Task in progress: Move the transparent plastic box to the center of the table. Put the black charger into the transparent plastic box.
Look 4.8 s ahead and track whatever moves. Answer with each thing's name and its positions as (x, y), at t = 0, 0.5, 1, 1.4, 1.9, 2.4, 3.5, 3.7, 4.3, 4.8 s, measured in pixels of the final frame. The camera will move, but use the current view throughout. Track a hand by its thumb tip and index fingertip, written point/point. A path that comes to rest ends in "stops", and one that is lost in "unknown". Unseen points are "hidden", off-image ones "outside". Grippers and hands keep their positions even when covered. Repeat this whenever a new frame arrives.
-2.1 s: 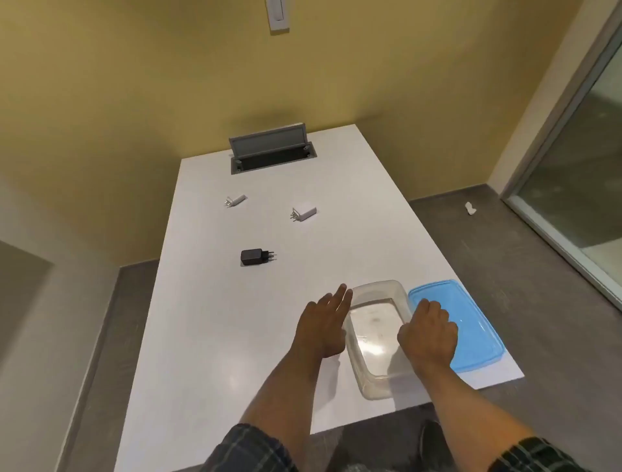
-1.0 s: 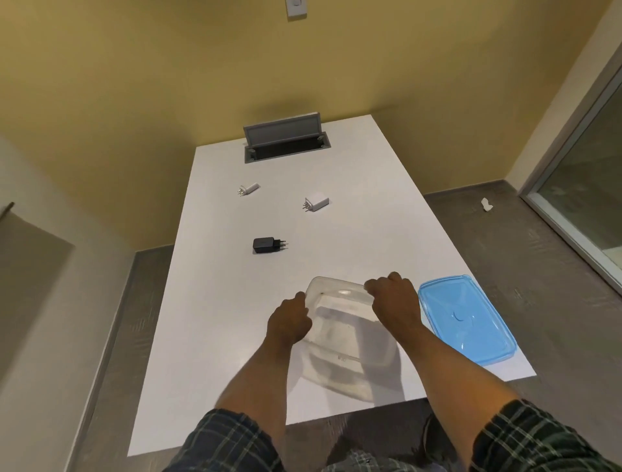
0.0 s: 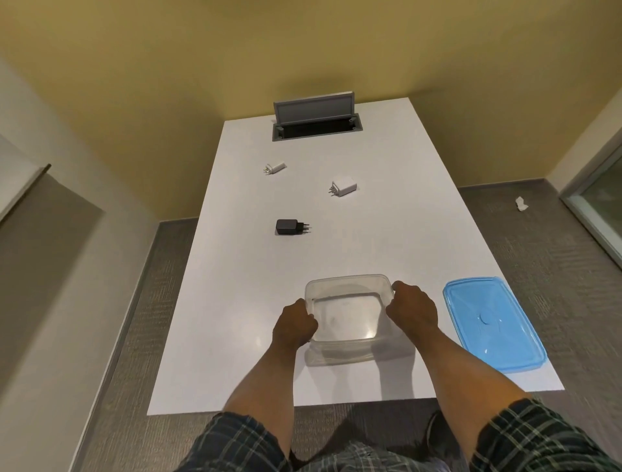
black charger: (290, 227) (290, 227) (290, 227) (290, 227) (290, 227) (285, 227) (305, 257) (319, 282) (327, 323) (328, 325)
left hand: (307, 318)/(307, 318) (304, 295)/(296, 302) (290, 272)/(274, 249) (280, 275)/(265, 255) (279, 278)/(263, 262) (281, 277)/(264, 261) (280, 306)/(271, 289) (280, 307)/(271, 290) (285, 313)/(274, 292) (285, 314)/(274, 292)
right hand: (400, 309)/(396, 303) (386, 295)/(397, 292) (347, 257)/(347, 253) (308, 249)/(310, 241) (290, 234)/(287, 216) (291, 234)/(289, 220) (306, 268)/(303, 251) (328, 290)/(315, 274) (337, 318)/(326, 321) (338, 329)/(324, 331)

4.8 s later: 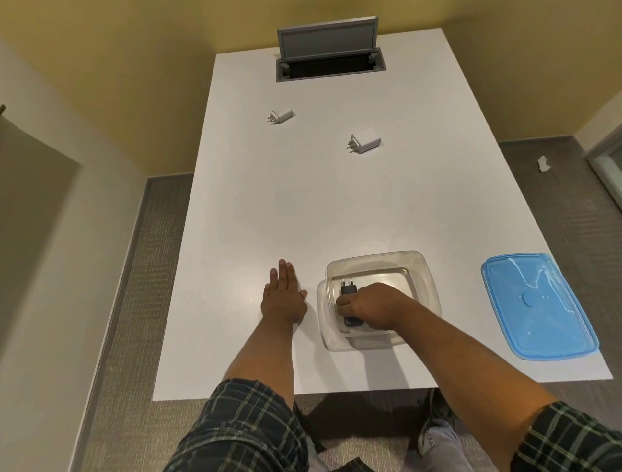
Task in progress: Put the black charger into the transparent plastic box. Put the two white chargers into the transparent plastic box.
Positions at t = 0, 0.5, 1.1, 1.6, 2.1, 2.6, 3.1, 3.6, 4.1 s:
large white charger: (365, 140) (365, 140) (365, 140) (365, 140) (365, 140) (365, 140) (365, 140) (360, 140) (356, 151)
left hand: (302, 291)/(288, 266) (302, 291)/(287, 266) (301, 290)/(287, 265) (302, 290)/(287, 264) (303, 265)/(294, 241) (317, 237)/(302, 217) (315, 207)/(305, 192) stops
right hand: (364, 311)/(347, 313) (361, 302)/(359, 285) (362, 303)/(368, 296) (357, 297)/(363, 296) (334, 223)/(351, 240) (367, 197)/(368, 180) (368, 164)/(366, 138) (368, 157)/(359, 133) (358, 158)/(365, 143)

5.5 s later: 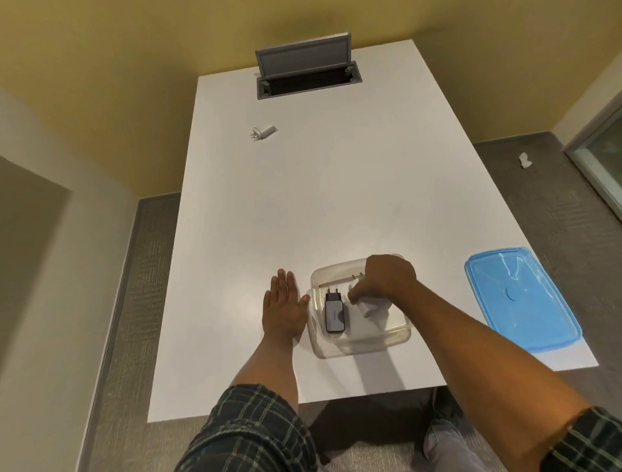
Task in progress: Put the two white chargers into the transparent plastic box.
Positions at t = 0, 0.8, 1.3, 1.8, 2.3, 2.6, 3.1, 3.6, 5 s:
large white charger: (370, 299) (359, 305) stops
small white charger: (264, 131) (264, 131) (264, 131) (264, 131) (264, 131) (264, 131) (264, 131) (264, 131) (300, 162)
left hand: (304, 294)/(287, 273) (304, 298)/(288, 277) (303, 299)/(287, 277) (292, 284)/(280, 262) (277, 250)/(265, 232) (277, 238)/(265, 220) (273, 216)/(265, 201) (273, 202)/(261, 187) (271, 199)/(261, 186)
right hand: (352, 300)/(372, 285) (346, 304)/(363, 287) (346, 293)/(366, 288) (322, 264)/(344, 270) (327, 209)/(328, 204) (305, 184)/(299, 172) (296, 167)/(290, 154) (285, 151)/(277, 132) (296, 168)/(305, 159)

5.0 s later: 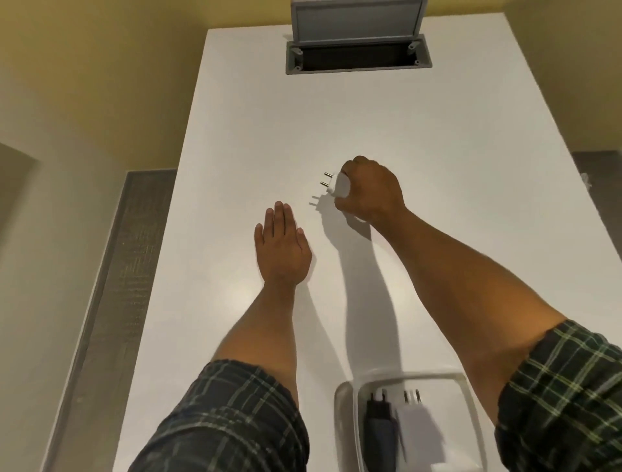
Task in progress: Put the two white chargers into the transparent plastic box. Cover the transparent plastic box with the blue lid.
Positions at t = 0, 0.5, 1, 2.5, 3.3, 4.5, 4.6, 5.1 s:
small white charger: (341, 185) (388, 240) (442, 354) hidden (474, 452) stops
blue plastic lid: (615, 394) (615, 394) (615, 394) (615, 394) (615, 394) (562, 341) (543, 333) (462, 319)
left hand: (294, 231)/(282, 209) (314, 318)/(301, 288) (329, 433)/(312, 388) (321, 428)/(321, 406) outside/(616, 433) outside/(621, 361) outside/(609, 349) (513, 335)/(483, 339)
right hand: (338, 197)/(351, 184) (385, 261)/(403, 246) (434, 384)/(438, 334) (479, 456)/(474, 451) outside outside outside outside

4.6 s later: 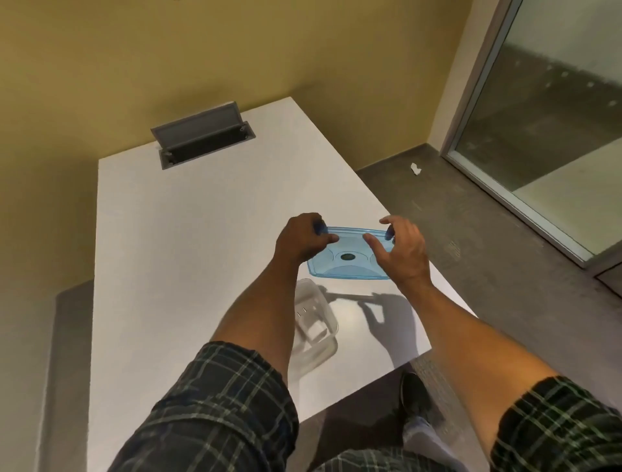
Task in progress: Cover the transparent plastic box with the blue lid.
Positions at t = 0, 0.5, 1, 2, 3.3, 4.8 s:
blue plastic lid: (351, 254) (304, 269) (287, 319) (288, 322) stops
left hand: (335, 236)/(322, 233) (276, 243)/(265, 251) (230, 312)/(235, 313) (230, 317)/(236, 317) (233, 325)/(237, 320) (260, 380)/(235, 303)
right hand: (368, 236)/(383, 226) (328, 242)/(338, 231) (303, 286)/(309, 278) (301, 288)/(312, 292) (300, 285)/(307, 284) (302, 284)/(319, 286)

